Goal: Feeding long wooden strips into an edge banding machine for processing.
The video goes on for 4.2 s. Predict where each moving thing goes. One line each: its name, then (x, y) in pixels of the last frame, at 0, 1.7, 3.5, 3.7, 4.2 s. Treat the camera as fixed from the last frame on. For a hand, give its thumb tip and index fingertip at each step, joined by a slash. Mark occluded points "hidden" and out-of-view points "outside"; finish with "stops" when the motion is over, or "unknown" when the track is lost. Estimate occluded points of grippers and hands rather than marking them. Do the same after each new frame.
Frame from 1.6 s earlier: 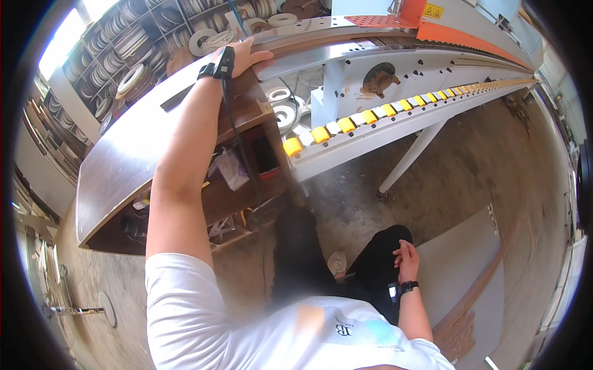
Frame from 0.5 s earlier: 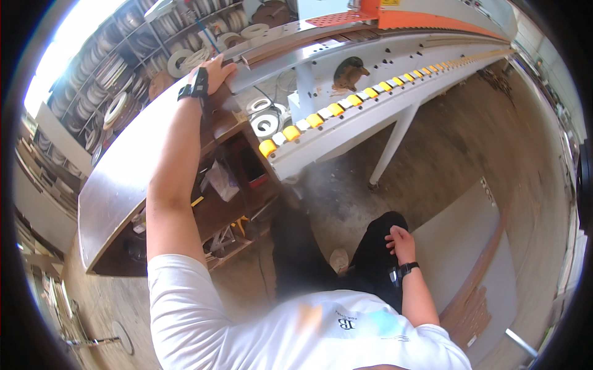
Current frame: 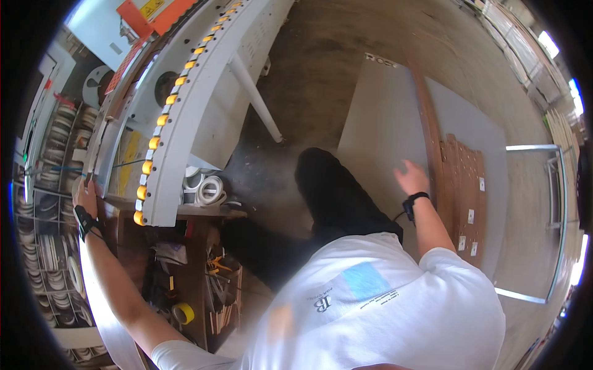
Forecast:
long brown wooden strip: (434, 153) (481, 105) (343, 93) (293, 162) (218, 267)
left hand: (89, 178)/(82, 176) (91, 180)/(84, 175) (263, 94)/(291, 45) (248, 191)/(267, 145) (200, 289)/(187, 264)
right hand: (397, 170)/(406, 161) (490, 172)/(504, 155) (545, 216)/(554, 209) (512, 186)/(522, 177) (431, 120)/(432, 107)

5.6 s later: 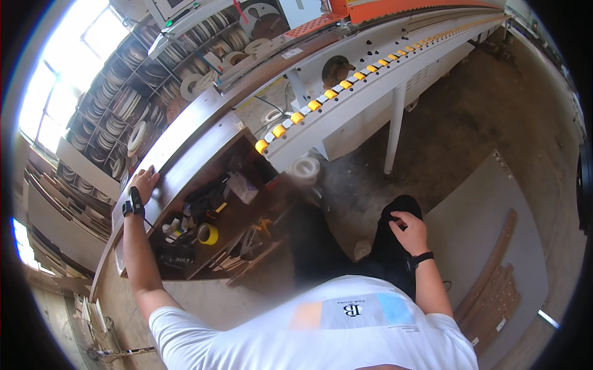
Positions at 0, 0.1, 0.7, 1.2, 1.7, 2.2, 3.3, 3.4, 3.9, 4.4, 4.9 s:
long brown wooden strip: (176, 139) (178, 133) (178, 130) (181, 122) (201, 102) (189, 115) (207, 103) (211, 97) (226, 87) (230, 82) (255, 66)
left hand: (156, 172)/(151, 163) (159, 169)/(155, 160) (246, 78)/(242, 77) (250, 71)/(245, 73) (286, 51)/(278, 50) (242, 81)/(220, 76) (238, 83)/(221, 81) (238, 83)/(221, 82) (239, 83)/(220, 80) (233, 87)/(220, 80) (232, 84)/(218, 77)
right hand: (392, 221)/(393, 212) (390, 223)/(391, 215) (398, 216)/(398, 214) (397, 213)/(396, 214) (397, 211)/(396, 213) stops

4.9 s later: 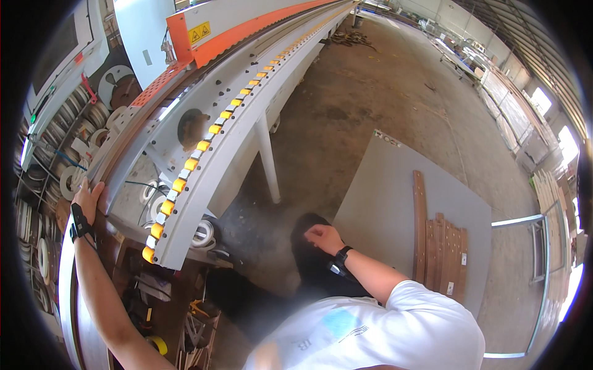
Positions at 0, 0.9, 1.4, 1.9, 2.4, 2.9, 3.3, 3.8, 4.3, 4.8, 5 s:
long brown wooden strip: (116, 148) (130, 130) (142, 120) (152, 107) (160, 100) (165, 92) (132, 107) hidden hidden hidden hidden
brown wooden strip with drilled holes: (420, 236) (420, 236) (420, 236) (420, 236) (420, 236) (420, 236) (420, 236) (420, 236) (424, 247) (414, 240) (404, 233)
left hand: (99, 180)/(85, 175) (105, 178)/(88, 178) (105, 176)/(88, 177) (104, 175)/(86, 174) (103, 177)/(86, 175) (100, 174)/(89, 179) (80, 194)/(77, 191) (89, 176)/(84, 171) (86, 176)/(80, 170) (84, 180)/(79, 174) (88, 180)/(84, 175)
right hand: (307, 232)/(307, 233) (310, 230)/(311, 231) (310, 228)/(311, 231) (310, 228)/(312, 230) (311, 229)/(312, 231) (309, 228)/(310, 230) (313, 223)/(309, 221) (402, 260)/(412, 256) (405, 278)/(419, 268) (401, 276)/(413, 267) (390, 266)/(404, 255)

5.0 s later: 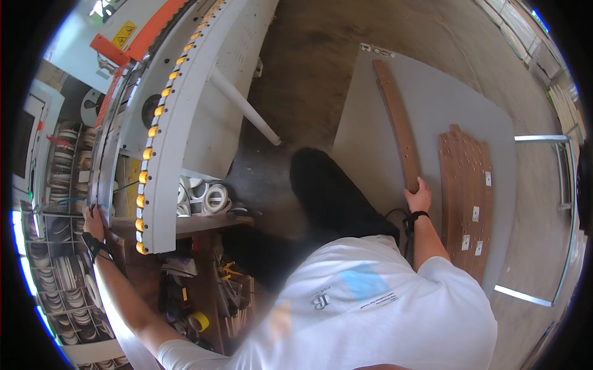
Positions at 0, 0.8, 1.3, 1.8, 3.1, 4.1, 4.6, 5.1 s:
brown wooden strip with drilled holes: (408, 153) (424, 129) (316, 107) (188, 237) (99, 274) (94, 229) (94, 229) (96, 206)
left hand: (93, 206)/(89, 204) (95, 206)/(87, 206) (161, 174)/(148, 148) (216, 227)/(212, 209) (99, 196)/(98, 198) (105, 155)/(97, 161) (100, 197)/(87, 205) (100, 196)/(91, 208)
right hand: (406, 189)/(419, 176) (444, 175)/(453, 158) (436, 169)/(443, 143) (304, 189)/(295, 173) (303, 185)/(303, 182) (299, 181)/(298, 181) (302, 178)/(303, 179) (302, 178)/(303, 178)

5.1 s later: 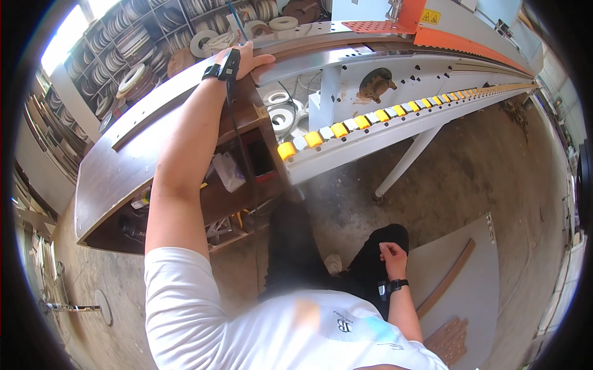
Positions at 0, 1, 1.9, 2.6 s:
brown wooden strip with drilled holes: (255, 53) (314, 41) (362, 39) hidden
brown wooden strip: (448, 280) (448, 280) (448, 280) (431, 299)
left hand: (272, 55)/(247, 47) (268, 53)/(247, 46) (264, 52)/(246, 48) (257, 38)/(249, 24)
right hand: (382, 243)/(381, 243) (384, 244)/(383, 244) (387, 244)/(385, 244) (402, 315)/(413, 322)

